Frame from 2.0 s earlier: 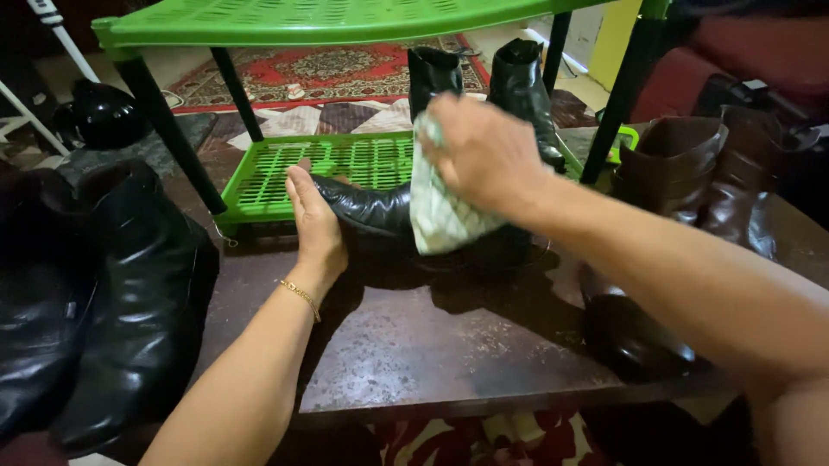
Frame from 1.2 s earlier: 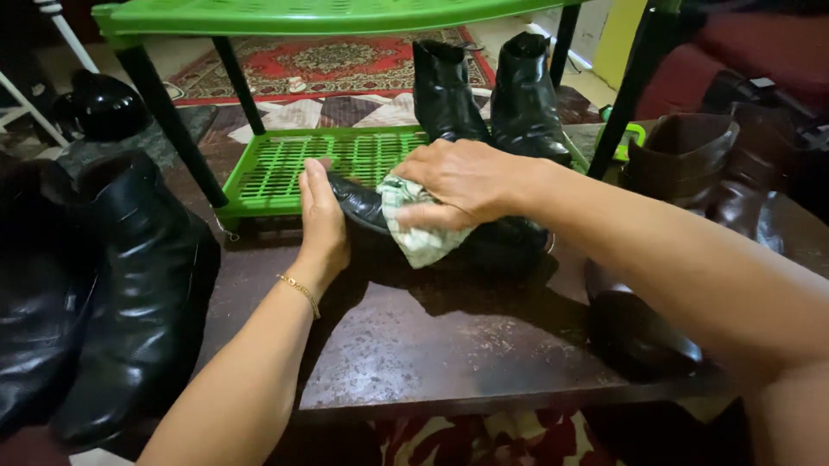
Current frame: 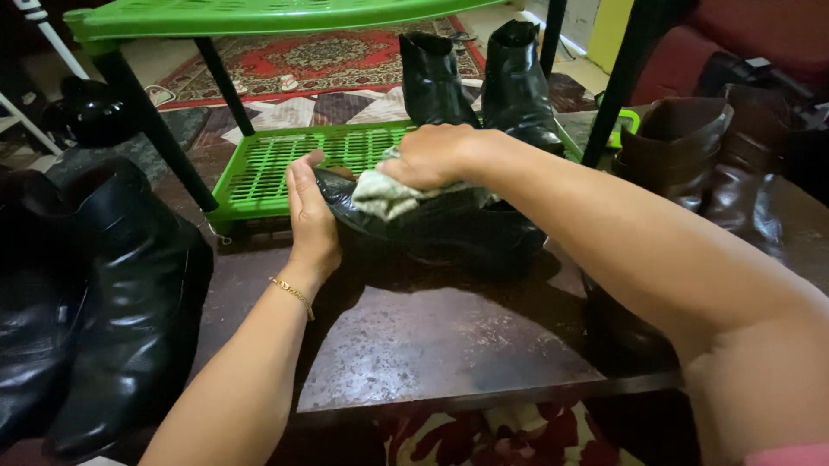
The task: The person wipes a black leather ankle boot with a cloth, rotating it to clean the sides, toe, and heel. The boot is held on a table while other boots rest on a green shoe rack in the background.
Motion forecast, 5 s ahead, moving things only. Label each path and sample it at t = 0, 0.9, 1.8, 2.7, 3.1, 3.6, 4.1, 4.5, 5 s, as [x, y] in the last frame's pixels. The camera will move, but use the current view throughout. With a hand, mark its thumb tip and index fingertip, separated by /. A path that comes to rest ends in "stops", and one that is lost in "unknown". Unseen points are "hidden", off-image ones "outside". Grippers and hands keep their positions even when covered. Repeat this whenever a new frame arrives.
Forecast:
black leather ankle boot with buckle: [430, 223] [437, 226] [437, 231] [441, 253] [434, 234] [441, 248] [433, 228] stops
green and white checked cloth: [386, 194] [388, 210] [387, 222] [376, 238] [368, 217] [379, 233] [373, 203] [376, 202] [381, 211]
right hand: [381, 172]/[415, 171] [375, 180]/[407, 175] [372, 201]/[399, 180] [362, 234]/[379, 193] [351, 194]/[391, 187] [370, 236]/[388, 194] [370, 175]/[409, 177] [377, 183]/[407, 175] [375, 182]/[413, 178]

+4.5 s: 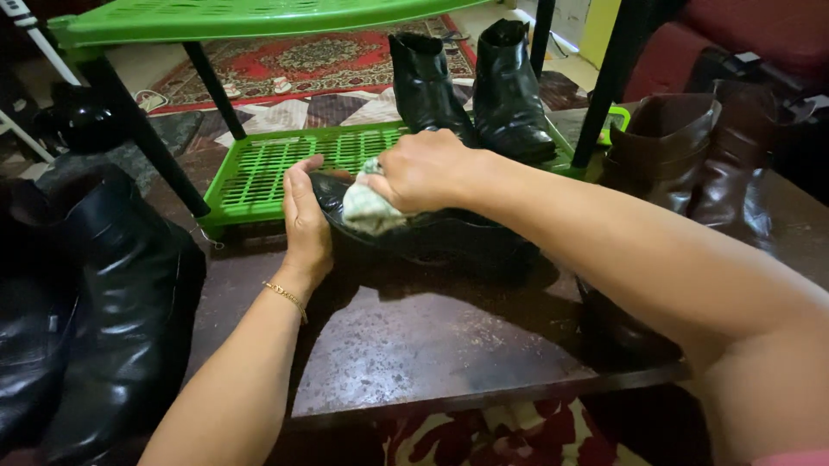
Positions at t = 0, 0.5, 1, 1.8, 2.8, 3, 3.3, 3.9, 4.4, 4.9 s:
black leather ankle boot with buckle: [427, 230] [430, 232] [429, 238] [434, 236] [430, 234] [435, 245] [437, 239] [434, 248] [427, 236] [425, 233]
green and white checked cloth: [369, 205] [373, 214] [368, 215] [369, 211] [365, 202] [367, 228] [377, 226] [361, 234] [340, 203] [337, 202]
left hand: [291, 170]/[321, 157] [296, 168]/[324, 155] [295, 171]/[322, 155] [300, 173]/[324, 157] [305, 174]/[331, 159] [304, 174]/[332, 162] [305, 173]/[333, 161] [300, 175]/[334, 159] [279, 173]/[323, 155] [260, 182]/[321, 159]
right hand: [369, 185]/[399, 177] [366, 184]/[405, 179] [362, 189]/[397, 182] [369, 186]/[405, 185] [373, 181]/[403, 180] [363, 204]/[396, 192] [369, 197]/[403, 189] [342, 216]/[378, 200] [348, 210]/[368, 189] [359, 222]/[354, 190]

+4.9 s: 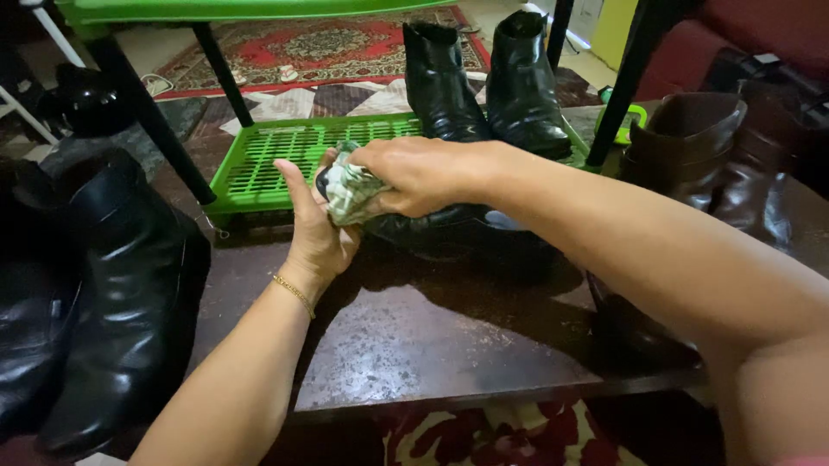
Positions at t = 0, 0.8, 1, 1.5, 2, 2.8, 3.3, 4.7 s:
black leather ankle boot with buckle: [438, 224] [437, 220] [436, 217] [438, 215] [440, 212] [438, 219] [438, 216] [386, 216]
green and white checked cloth: [350, 189] [342, 166] [336, 165] [369, 149] [363, 153] [342, 157] [351, 151] [420, 224]
left hand: [272, 166]/[334, 146] [268, 161]/[360, 138] [270, 164]/[358, 140] [381, 194]/[353, 146] [390, 198]/[360, 148] [391, 205]/[370, 169] [390, 197]/[362, 158] [369, 173]/[347, 146]
right hand: [372, 210]/[368, 178] [340, 205]/[358, 176] [326, 190]/[359, 178] [377, 176]/[373, 154] [367, 188]/[371, 162] [341, 196]/[356, 170] [346, 182]/[359, 174] [424, 252]/[409, 211]

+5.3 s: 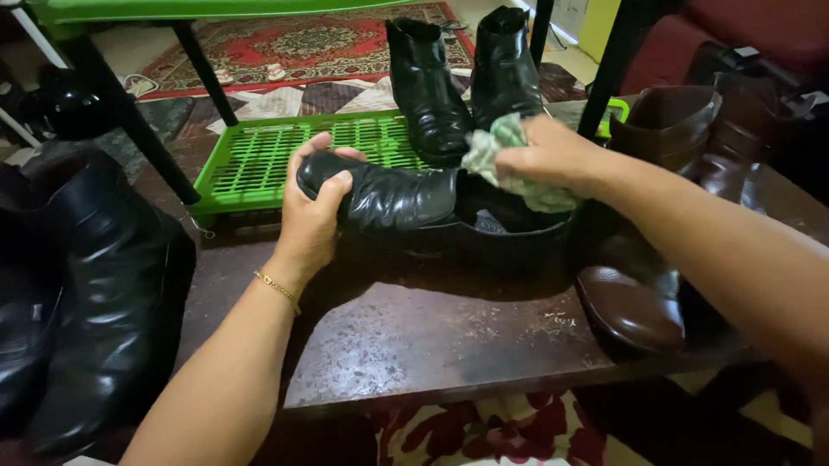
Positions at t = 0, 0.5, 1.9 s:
green and white checked cloth: [508, 162] [493, 157] [483, 166]
left hand: [353, 178]/[326, 138] [315, 155]/[314, 111] [373, 210]/[364, 162]
right hand: [488, 170]/[500, 170] [501, 177]/[489, 160] [475, 149]/[479, 156]

